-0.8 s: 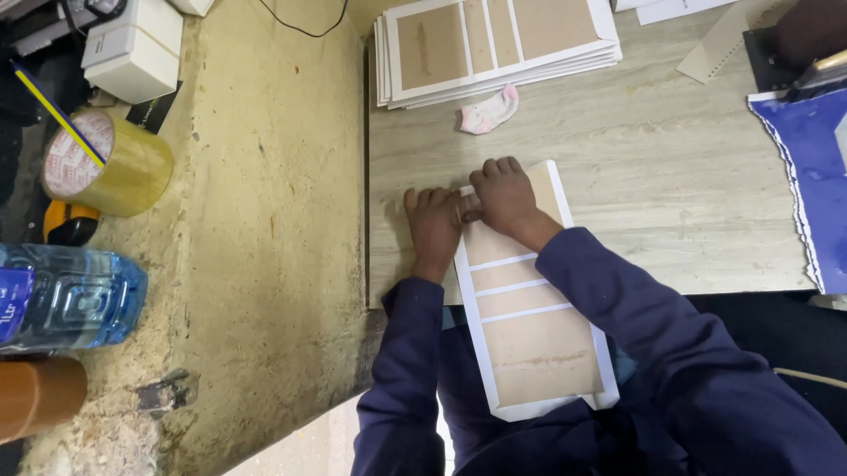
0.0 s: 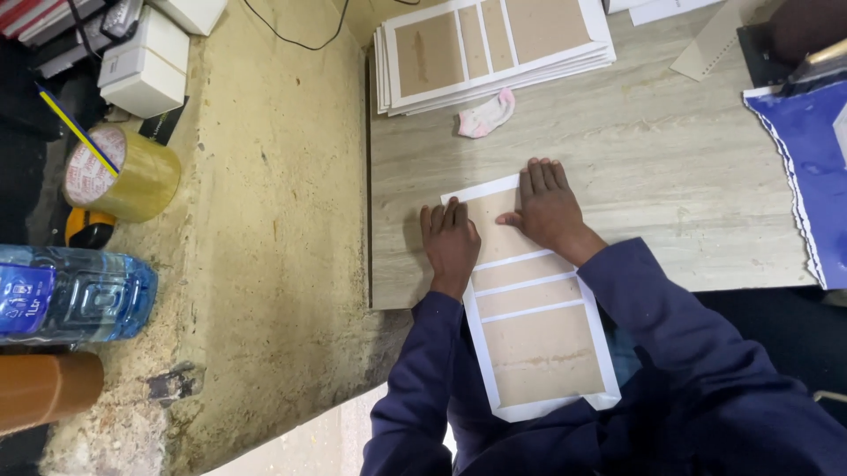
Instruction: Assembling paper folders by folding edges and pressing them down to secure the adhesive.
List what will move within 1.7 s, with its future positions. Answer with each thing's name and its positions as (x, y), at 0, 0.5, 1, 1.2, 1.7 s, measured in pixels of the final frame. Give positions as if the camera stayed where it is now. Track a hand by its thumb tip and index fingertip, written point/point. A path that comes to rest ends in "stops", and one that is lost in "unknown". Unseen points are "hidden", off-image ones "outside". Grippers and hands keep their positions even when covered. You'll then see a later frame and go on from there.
small pink and white cloth: (486, 116) (486, 116) (484, 156) (536, 148) (438, 178)
left hand: (461, 213)/(464, 202) (468, 213)/(473, 191) (470, 212)/(475, 199) (468, 212)/(474, 200) (464, 218)/(474, 221)
right hand: (496, 214)/(525, 170) (498, 203)/(517, 188) (480, 182)/(482, 177) (536, 177)/(537, 172) (441, 196)/(440, 198)

